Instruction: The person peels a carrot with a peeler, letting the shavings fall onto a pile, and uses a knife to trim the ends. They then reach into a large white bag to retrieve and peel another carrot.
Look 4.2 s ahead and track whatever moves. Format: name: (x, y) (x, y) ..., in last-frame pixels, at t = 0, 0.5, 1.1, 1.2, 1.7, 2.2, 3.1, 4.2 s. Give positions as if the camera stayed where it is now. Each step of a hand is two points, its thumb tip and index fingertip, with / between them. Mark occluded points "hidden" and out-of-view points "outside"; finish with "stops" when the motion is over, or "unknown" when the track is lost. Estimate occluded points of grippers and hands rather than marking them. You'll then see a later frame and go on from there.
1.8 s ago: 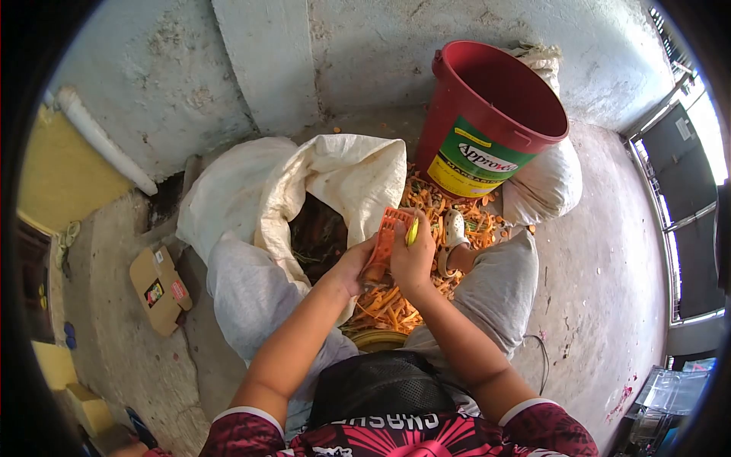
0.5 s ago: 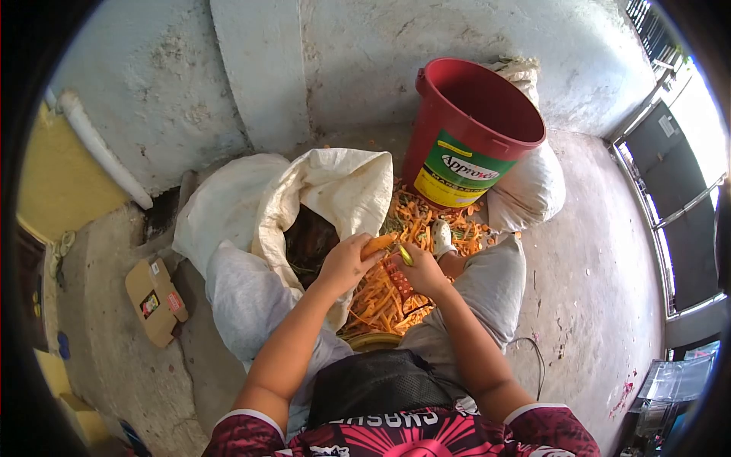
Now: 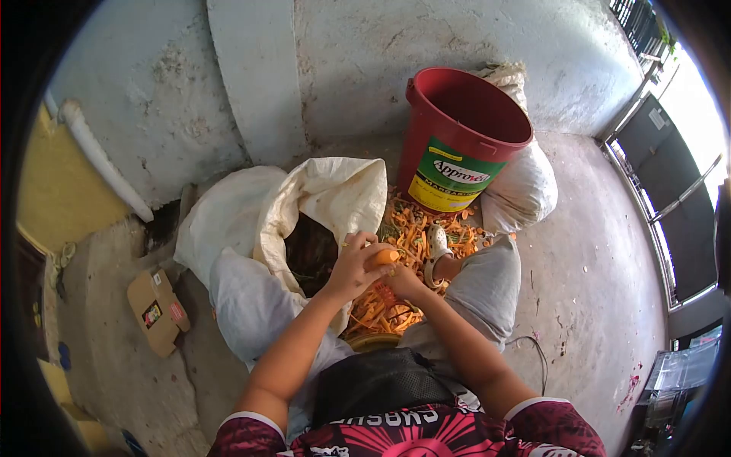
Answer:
orange plastic peeler: (386, 292) (398, 272) (391, 292) (390, 292) (388, 293) (398, 282) (459, 164) (404, 190)
yellow-handled knife: (411, 244) (423, 237) (387, 261) (387, 263) (391, 268) (410, 247) (491, 136) (409, 175)
carrot: (382, 259) (376, 269) (367, 258) (367, 260) (372, 267) (372, 269) (480, 105) hidden
left hand: (390, 265)/(387, 246) (377, 278)/(374, 258) (371, 269)/(364, 261) (372, 271)/(364, 264) (378, 278)/(371, 269) (368, 281)/(363, 267) (371, 301)/(360, 291) (331, 240)/(326, 234)
right hand: (379, 277)/(381, 269) (404, 250)/(396, 244) (387, 271)/(387, 266) (386, 273)/(387, 267) (387, 276)/(387, 263) (393, 260)/(386, 266) (469, 140)/(462, 142) (400, 177)/(405, 182)

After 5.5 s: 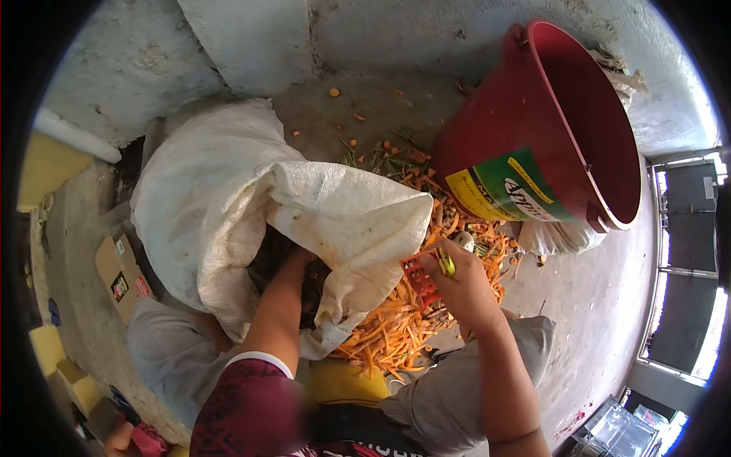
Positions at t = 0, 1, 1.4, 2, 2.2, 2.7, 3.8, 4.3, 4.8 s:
orange plastic peeler: (420, 280) (441, 340) (448, 364) (455, 390) (437, 364) (433, 397) (507, 333) (366, 432) (440, 429)
yellow-handled knife: (444, 259) (483, 310) (366, 376) (369, 375) (432, 337) (499, 394) (553, 338) (412, 431) (505, 435)
carrot: hidden (277, 408) (323, 374) (359, 383) (363, 428) (356, 397) (366, 424) (353, 424) (352, 401)
left hand: (331, 236)/(321, 221) (254, 422)/(294, 391) (336, 395)/(335, 359) (374, 406)/(365, 366) (364, 445)/(373, 410) (334, 381)/(371, 384) (362, 418)/(383, 416) (357, 413)/(381, 412) (352, 391)/(377, 390)
right hand: (427, 263)/(431, 257) (452, 321)/(443, 318) (389, 386)/(392, 375) (391, 383)/(398, 375) (438, 352)/(440, 356) (459, 392)/(444, 389) (539, 333)/(532, 325) (399, 434)/(417, 419) (481, 434)/(477, 421)

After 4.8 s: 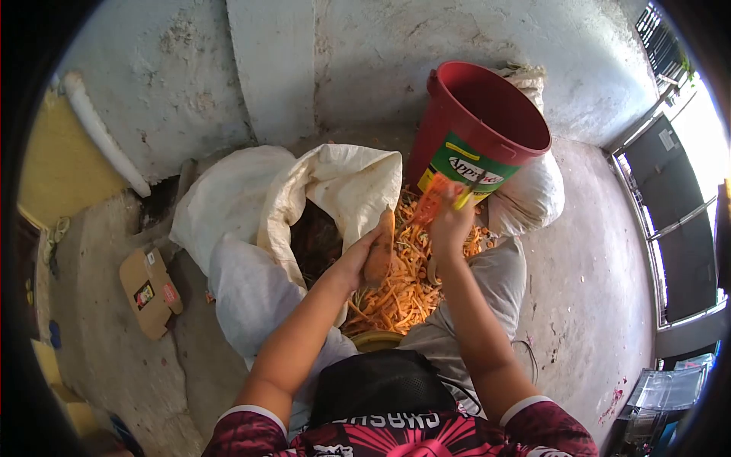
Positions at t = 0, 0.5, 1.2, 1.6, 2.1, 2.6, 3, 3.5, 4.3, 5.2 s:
orange plastic peeler: (431, 202) (417, 206) (386, 243) (461, 189) (395, 229) (425, 203) (384, 239) (463, 190) (461, 180) (465, 187)
yellow-handled knife: (467, 194) (445, 197) (410, 232) (490, 184) (422, 214) (460, 196) (408, 227) (493, 187) (488, 168) (492, 178)
carrot: (380, 249) (385, 265) (378, 274) (391, 260) (382, 270) (385, 250) (379, 269) (392, 257) (402, 266) (402, 268)
left hand: (379, 227)/(395, 238) (388, 238)/(405, 251) (386, 240)/(400, 250) (388, 236)/(404, 251) (388, 244)/(401, 251) (380, 231)/(397, 241) (385, 234)/(399, 240) (389, 232)/(407, 245) (400, 242)/(415, 260) (399, 249)/(412, 265)
right hand: (448, 186)/(447, 191) (431, 191)/(437, 190) (402, 226)/(411, 214) (477, 177)/(477, 180) (412, 212)/(423, 203) (442, 190)/(445, 187) (397, 228)/(408, 210) (480, 182)/(479, 184) (478, 168)/(482, 169) (482, 177)/(488, 177)

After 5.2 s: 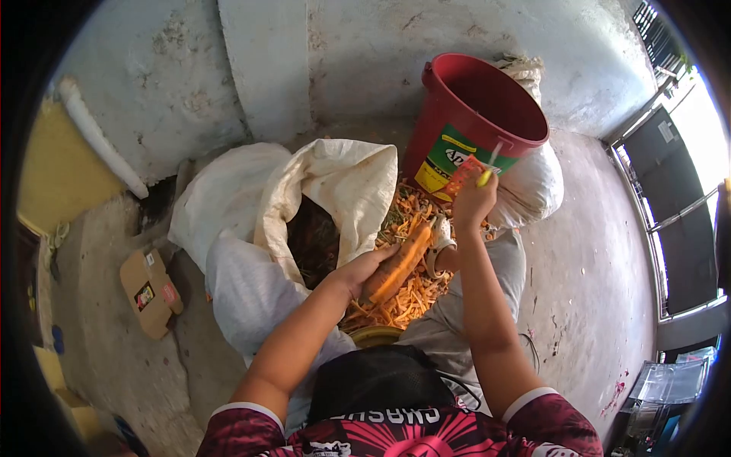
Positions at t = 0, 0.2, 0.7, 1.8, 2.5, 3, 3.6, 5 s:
orange plastic peeler: (461, 179) (446, 193) (425, 207) (467, 183) (426, 211) (445, 228) (414, 267) (410, 261)
yellow-handled knife: (489, 169) (478, 190) (453, 196) (493, 175) (457, 204) (473, 217) (419, 242) (428, 217)
carrot: (399, 263) (390, 247) (393, 261) (397, 256) (394, 264) (391, 253) (389, 238) (380, 235)
left hand: (395, 243)/(408, 259) (383, 228)/(402, 240) (390, 241)/(405, 254) (391, 239)/(406, 252) (391, 240)/(406, 253) (401, 249)/(401, 246) (396, 249)/(384, 234) (380, 248)/(378, 229)
right hand: (478, 169)/(484, 168) (460, 183)/(461, 180) (440, 193)/(445, 189) (483, 175)/(489, 175) (442, 198)/(451, 193) (459, 209)/(460, 207) (410, 248)/(412, 240) (406, 236)/(399, 233)

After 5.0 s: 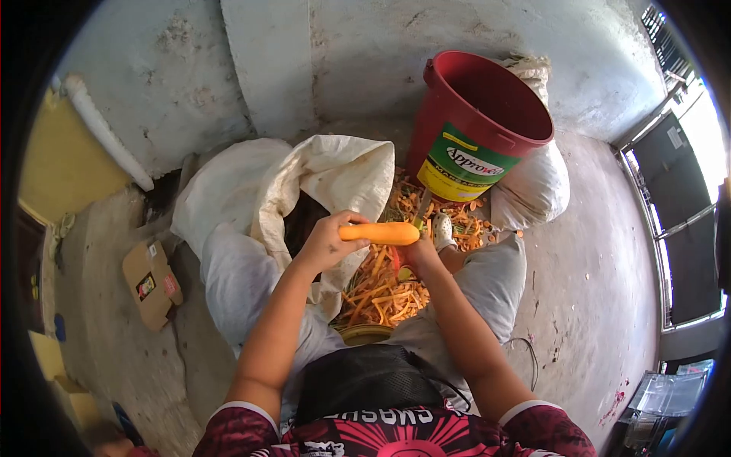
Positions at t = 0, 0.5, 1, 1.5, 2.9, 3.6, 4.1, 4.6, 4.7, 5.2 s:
orange plastic peeler: (401, 259) (392, 261) (390, 268) (408, 260) (448, 199) (495, 270) (503, 279) (503, 279) (495, 286) (500, 271)
yellow-handled knife: (421, 215) (403, 235) (398, 241) (420, 225) (454, 176) (503, 256) (512, 265) (515, 271) (508, 275) (497, 251)
carrot: (379, 233) (368, 231) (376, 241) (380, 243) hidden (502, 240) stops
left hand: (367, 245)/(366, 225) (366, 247)/(360, 230) (380, 266)/(382, 249) (371, 260)/(368, 240) (357, 274)/(351, 265) (334, 249)/(329, 251) (307, 262)/(304, 263) (303, 248)/(299, 243) (292, 248)/(289, 243) (269, 240)/(258, 234)
right hand: (398, 233)/(391, 230) (391, 239)/(392, 239) (389, 254)/(392, 254) (402, 242)/(394, 247) (449, 190)/(443, 191) (496, 263)/(490, 265) (504, 268)/(501, 270) (504, 266)/(500, 266) (501, 272)/(496, 272) (497, 259)/(500, 253)

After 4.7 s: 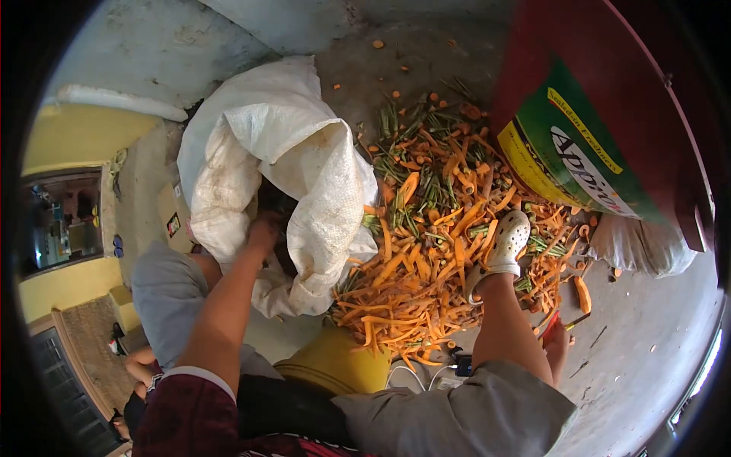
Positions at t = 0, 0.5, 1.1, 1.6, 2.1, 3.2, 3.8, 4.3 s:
orange plastic peeler: (551, 328) (567, 313) (560, 303) (566, 326) hidden (337, 413) hidden hidden
yellow-handled knife: (572, 323) (579, 283) (580, 279) (588, 332) hidden (342, 401) (317, 371) (297, 371)
carrot: (583, 295) (583, 295) (582, 301) (562, 322) hidden hidden hidden hidden
carrot: hidden hidden (268, 247) (229, 278) (231, 321) (204, 378) (257, 362) (253, 368)
left hand: (278, 227)/(278, 216) (262, 205)/(253, 195) (262, 236)/(276, 245) (220, 275)/(240, 284) (217, 324)/(251, 314) (199, 388)/(218, 377) (272, 381)/(274, 363) (269, 395)/(273, 377)
right hand: (567, 314)/(563, 310) (572, 296)/(582, 287) (566, 293)/(570, 284) (577, 326)/(585, 321) unknown

